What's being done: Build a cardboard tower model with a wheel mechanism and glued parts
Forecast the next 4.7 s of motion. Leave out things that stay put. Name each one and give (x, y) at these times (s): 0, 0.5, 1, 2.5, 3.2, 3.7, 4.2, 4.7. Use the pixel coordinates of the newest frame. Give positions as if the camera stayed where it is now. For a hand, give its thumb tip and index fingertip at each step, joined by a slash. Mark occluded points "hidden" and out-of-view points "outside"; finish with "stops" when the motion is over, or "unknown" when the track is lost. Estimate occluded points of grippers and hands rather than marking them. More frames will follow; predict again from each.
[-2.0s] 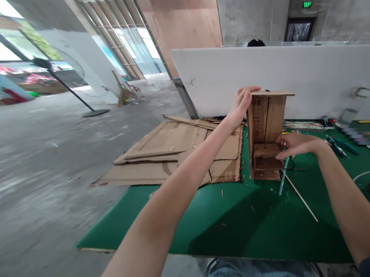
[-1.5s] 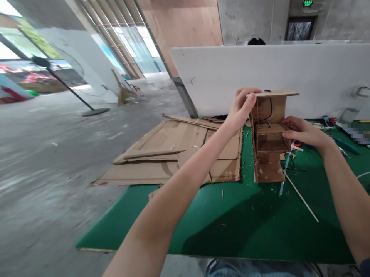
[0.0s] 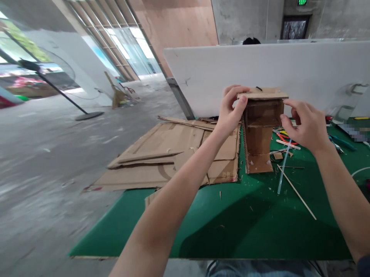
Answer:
cardboard tower model: (261, 128) (261, 129) (261, 129) (258, 136) stops
left hand: (243, 98)/(249, 92) (244, 99)/(250, 93) (245, 100)/(250, 93) (279, 107)/(277, 102) (272, 97)/(273, 100) (274, 98)/(274, 101) (275, 103)/(276, 101) (270, 99)/(270, 98)
right hand: (283, 118)/(280, 104) (282, 117)/(280, 104) (278, 120)/(276, 104) (273, 111)/(269, 106) (271, 110)/(266, 105) (272, 108)/(267, 106) (271, 104)/(268, 105) (269, 115)/(269, 116)

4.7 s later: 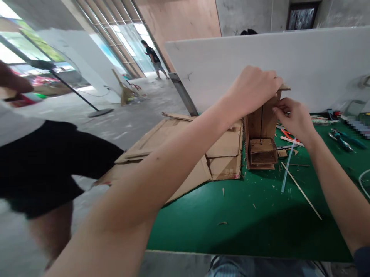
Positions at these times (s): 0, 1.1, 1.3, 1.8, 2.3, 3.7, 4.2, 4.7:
left hand: (275, 92)/(276, 90) (280, 96)/(283, 95) (275, 89)/(277, 94) (276, 96)/(278, 91) (272, 92)/(274, 89) (275, 95)/(277, 93) (271, 91)/(274, 92) (280, 92)/(280, 91)
right hand: (274, 109)/(274, 110) (278, 104)/(273, 103) (279, 101)/(273, 99) (280, 101)/(274, 101) (278, 102)/(273, 102) (280, 100)/(273, 97) (273, 102)/(271, 102) (271, 132)/(269, 133)

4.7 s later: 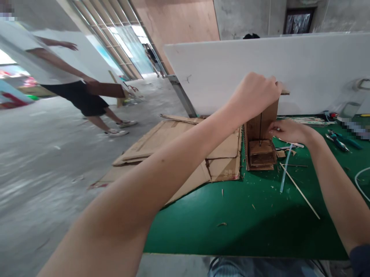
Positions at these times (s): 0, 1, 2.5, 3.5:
cardboard tower model: (261, 132) (260, 132) (258, 125) (259, 124)
left hand: (279, 95)/(279, 94) (272, 90)/(276, 93) (207, 18)/(220, 39) (236, 109)/(243, 112)
right hand: (271, 133)/(269, 134) (299, 105)/(296, 114) (258, 160)/(263, 160) (282, 91)/(278, 95)

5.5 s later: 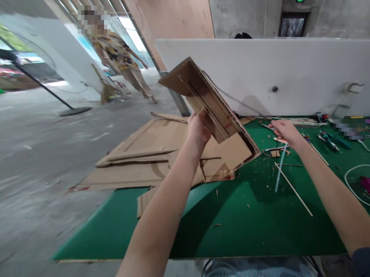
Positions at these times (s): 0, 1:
cardboard tower model: (213, 114) (256, 129)
left hand: (208, 108)/(206, 110) (252, 113)/(250, 104)
right hand: (269, 120)/(271, 127) (295, 109)/(289, 80)

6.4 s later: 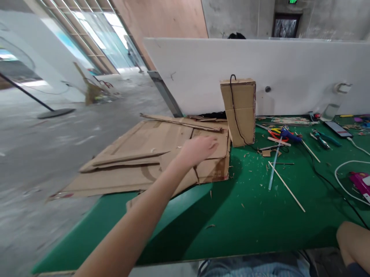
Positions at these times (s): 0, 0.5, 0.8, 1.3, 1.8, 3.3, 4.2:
small flat cardboard piece: (176, 178) (172, 176) (212, 169) (248, 155) (245, 153) (247, 143) (239, 143)
red and yellow handled scissors: (273, 132) (273, 132) (273, 132) (273, 132) (276, 132) hidden (275, 117)
left hand: (217, 144)/(215, 143) (188, 151)/(175, 146) (224, 147)/(221, 137) (250, 142)/(253, 128) (245, 143)/(250, 126) (242, 138)/(248, 126) (239, 134)/(243, 121)

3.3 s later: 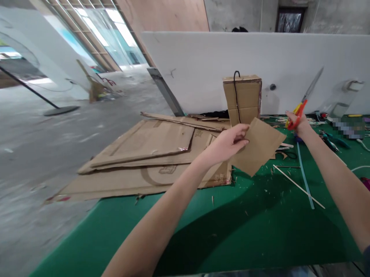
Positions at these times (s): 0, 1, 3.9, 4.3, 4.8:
small flat cardboard piece: (253, 148) (245, 148) (248, 142) (244, 127) (219, 144)
red and yellow handled scissors: hidden (285, 119) (272, 166) (270, 164) (283, 155)
left hand: (247, 141)/(253, 128) (244, 137)/(249, 122) (239, 141)/(236, 144) (232, 130)/(231, 125) (210, 145)/(210, 137)

